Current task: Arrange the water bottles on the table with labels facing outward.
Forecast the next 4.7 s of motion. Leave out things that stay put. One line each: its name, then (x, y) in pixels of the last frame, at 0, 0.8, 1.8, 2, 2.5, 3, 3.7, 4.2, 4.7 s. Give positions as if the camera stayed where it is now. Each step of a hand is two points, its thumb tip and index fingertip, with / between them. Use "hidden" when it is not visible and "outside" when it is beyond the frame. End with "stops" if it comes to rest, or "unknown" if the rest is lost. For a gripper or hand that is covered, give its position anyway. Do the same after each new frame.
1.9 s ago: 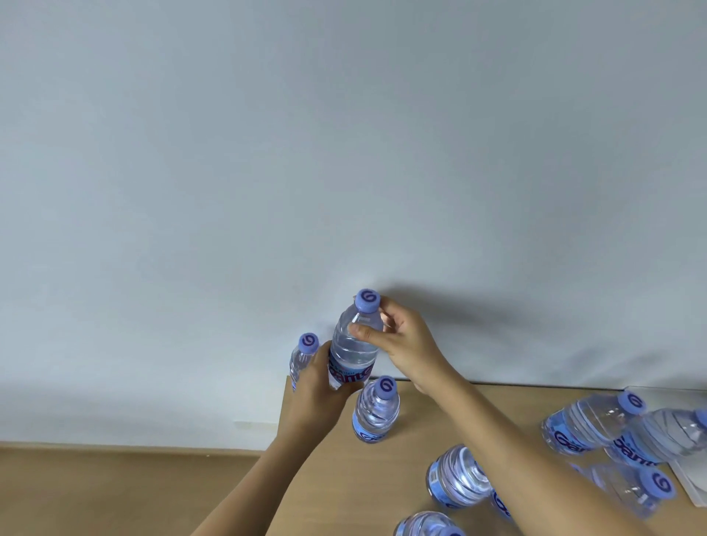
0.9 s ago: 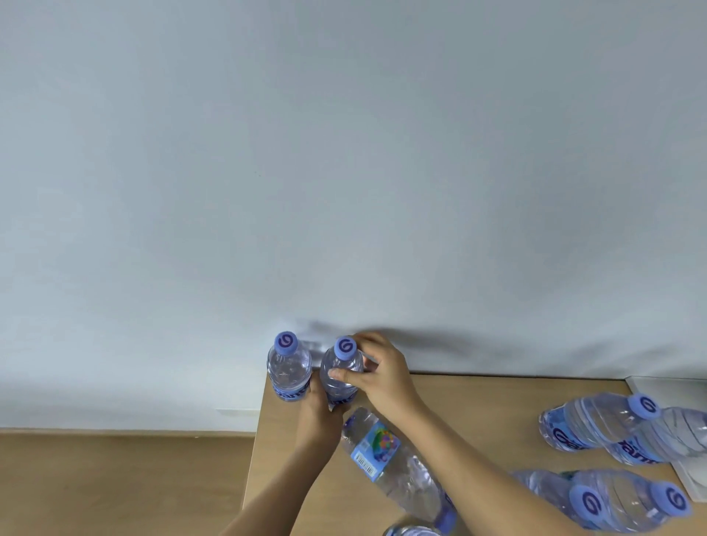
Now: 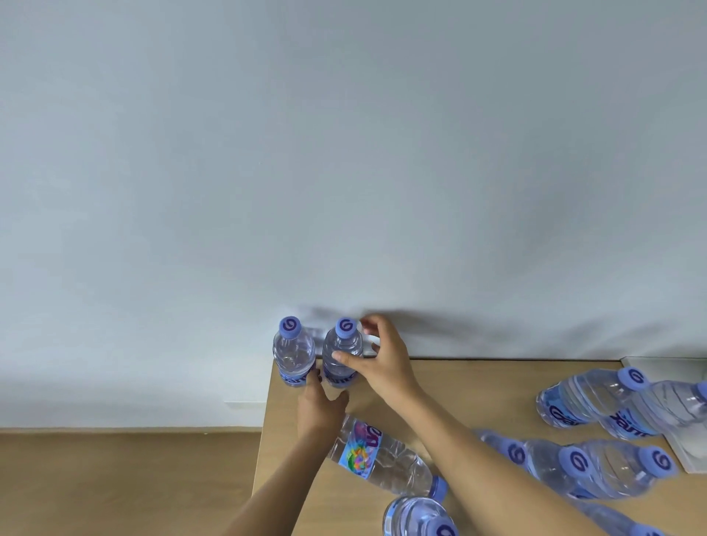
clear water bottle with blue cap and label: (342, 354) (342, 383) (342, 383) (342, 383) (342, 383) hidden hidden hidden hidden
clear water bottle with blue cap and label: (383, 460) (380, 456) (366, 433) (372, 406) (387, 349) (396, 333) (384, 339) (387, 350) (394, 373)
left hand: (345, 392)/(321, 366) (350, 470)/(359, 410) (341, 471)/(342, 413) (361, 456)/(359, 405) (392, 409)/(396, 385) (411, 407)/(406, 365) (421, 417)/(385, 355) (424, 434)/(391, 366) (407, 466)/(422, 400)
right hand: (334, 353)/(359, 322) (388, 470)/(399, 428) (374, 417)/(387, 394) (379, 375)/(395, 356) (384, 279)/(387, 288) (370, 252)/(373, 253) (349, 247)/(366, 257) (356, 272)/(361, 281) (382, 283)/(371, 281)

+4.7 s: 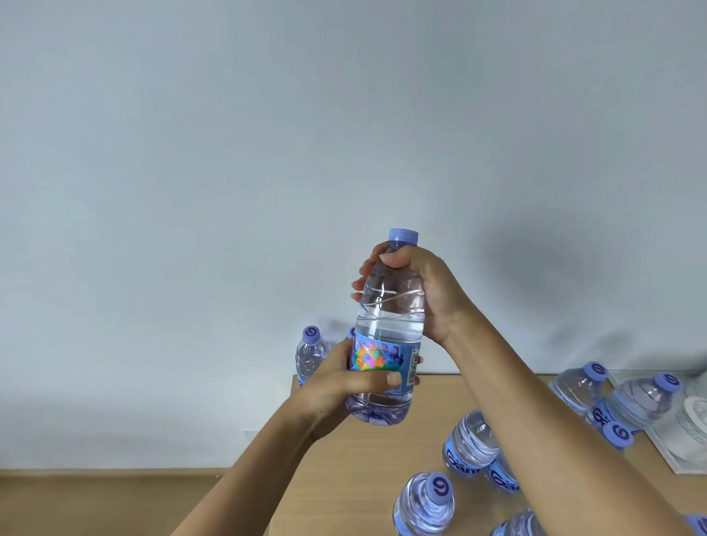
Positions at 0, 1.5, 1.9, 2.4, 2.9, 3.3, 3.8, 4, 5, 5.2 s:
clear water bottle with blue cap and label: (390, 328) (392, 315) (392, 311) (390, 305) (385, 301) (384, 302) (368, 312) (364, 317) (396, 391) (399, 389)
left hand: (400, 382)/(411, 351) (420, 375)/(402, 342) (414, 368)/(401, 346) (416, 363)/(394, 332) (410, 361)/(388, 321) (408, 371)/(387, 329) (390, 379)/(376, 348) (383, 381)/(369, 352) (403, 436)/(389, 392) (406, 431)/(388, 392)
right hand: (380, 264)/(373, 263) (368, 263)/(380, 255) (376, 256)/(380, 247) (371, 259)/(381, 247) (365, 243)/(378, 234) (363, 256)/(374, 245) (342, 254)/(354, 253) (342, 257)/(352, 265) (386, 373)/(396, 374) (389, 376)/(397, 373)

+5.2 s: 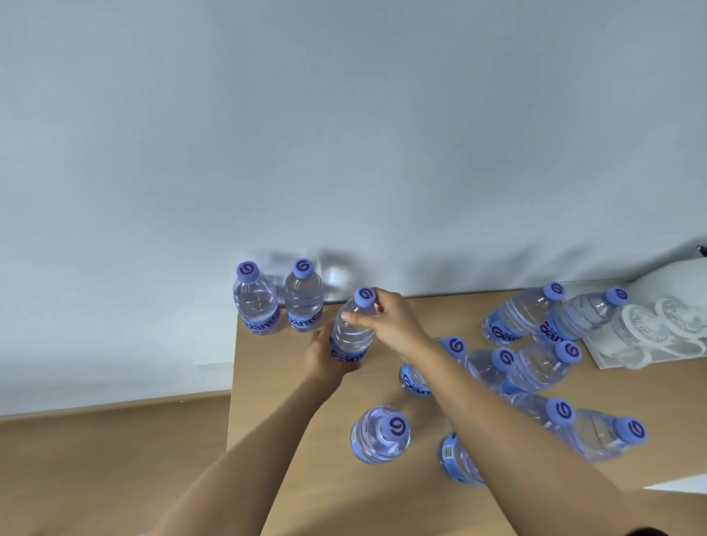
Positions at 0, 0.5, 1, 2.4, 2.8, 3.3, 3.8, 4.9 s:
clear water bottle with blue cap and label: (353, 327) (345, 307) (343, 289) (351, 291) (351, 291) (351, 291) hidden hidden
clear water bottle with blue cap and label: (428, 369) (428, 369) (428, 369) (428, 369) (425, 362) (430, 284) (435, 230) (461, 230)
left hand: (363, 364)/(343, 326) (355, 339)/(330, 329) (350, 323)/(332, 325) (393, 333)/(385, 325) (396, 350)/(380, 331) (451, 348)/(433, 293) (475, 284)/(439, 237) (518, 316)/(469, 253)
right hand: (343, 314)/(352, 310) (332, 301)/(342, 286) (331, 288)/(354, 267) (424, 343)/(437, 322) (418, 331)/(427, 336) (430, 209)/(463, 218) (422, 142)/(439, 159) (452, 164)/(475, 142)

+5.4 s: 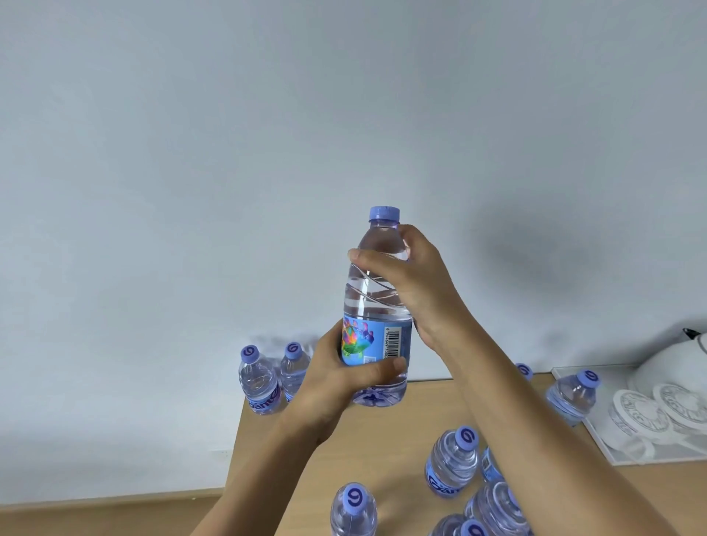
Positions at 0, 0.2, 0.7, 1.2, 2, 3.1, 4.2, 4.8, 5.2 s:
clear water bottle with blue cap and label: (378, 307) (377, 307) (380, 296) (384, 301) (378, 299) (366, 308) (255, 355) (244, 422) (251, 431)
left hand: (402, 367)/(387, 331) (410, 371)/(386, 328) (397, 369)/(398, 330) (413, 375)/(395, 329) (416, 373)/(387, 330) (402, 387)/(374, 340) (282, 412)/(275, 386) (268, 463)/(248, 431) (270, 463)/(256, 431)
right hand: (351, 253)/(369, 245) (345, 263)/(370, 241) (361, 258)/(368, 235) (357, 253)/(371, 246) (349, 257)/(366, 243) (340, 269)/(350, 256) (237, 317)/(243, 311) (222, 425)/(236, 404) (231, 438)/(241, 406)

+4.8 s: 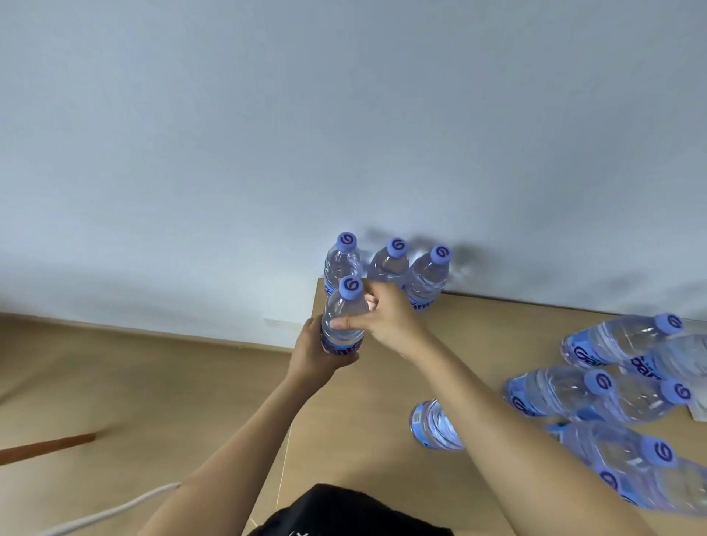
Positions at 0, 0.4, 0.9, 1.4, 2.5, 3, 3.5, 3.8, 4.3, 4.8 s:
clear water bottle with blue cap and label: (344, 317) (341, 323) (343, 302) stops
clear water bottle with blue cap and label: (435, 425) (435, 425) (435, 425) (435, 425) (444, 406) (485, 352) (488, 317) (513, 321) (525, 305) (552, 292)
left hand: (358, 357)/(341, 324) (353, 354)/(337, 321) (352, 333)/(336, 299) (355, 348)/(319, 317) (429, 465)/(407, 398) (513, 471)/(494, 401) (537, 429)/(501, 363) (565, 457)/(523, 371) (580, 435)/(532, 359) (606, 461)/(559, 368)
right hand: (328, 319)/(338, 298) (328, 330)/(336, 298) (331, 309)/(341, 274) (354, 324)/(376, 279) (444, 403)/(449, 399) (528, 325)/(546, 325) (509, 277)/(533, 274) (555, 279)/(585, 273) (568, 260)/(595, 251) (632, 251)/(635, 236)

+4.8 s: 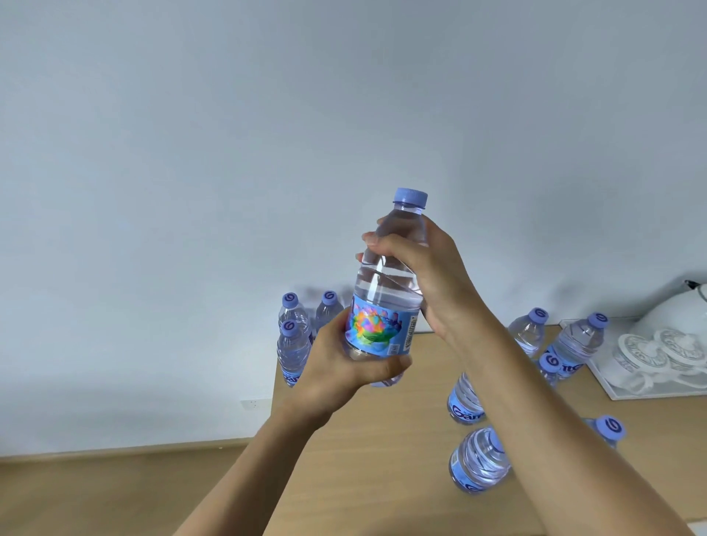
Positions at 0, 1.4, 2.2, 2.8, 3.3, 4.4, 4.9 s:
clear water bottle with blue cap and label: (390, 287) (389, 272) (377, 282) (355, 308) (345, 323) (328, 401) (330, 391)
left hand: (409, 364)/(391, 326) (417, 361)/(389, 310) (404, 372)/(381, 324) (370, 383)/(372, 360) (361, 393)/(356, 375) (343, 446)/(324, 410) (346, 416)/(325, 388)
right hand: (368, 245)/(379, 240) (370, 244)/(375, 225) (349, 259)/(364, 228) (324, 272)/(338, 249) (322, 277)/(332, 267) (310, 403)/(321, 383) (322, 392)/(325, 361)

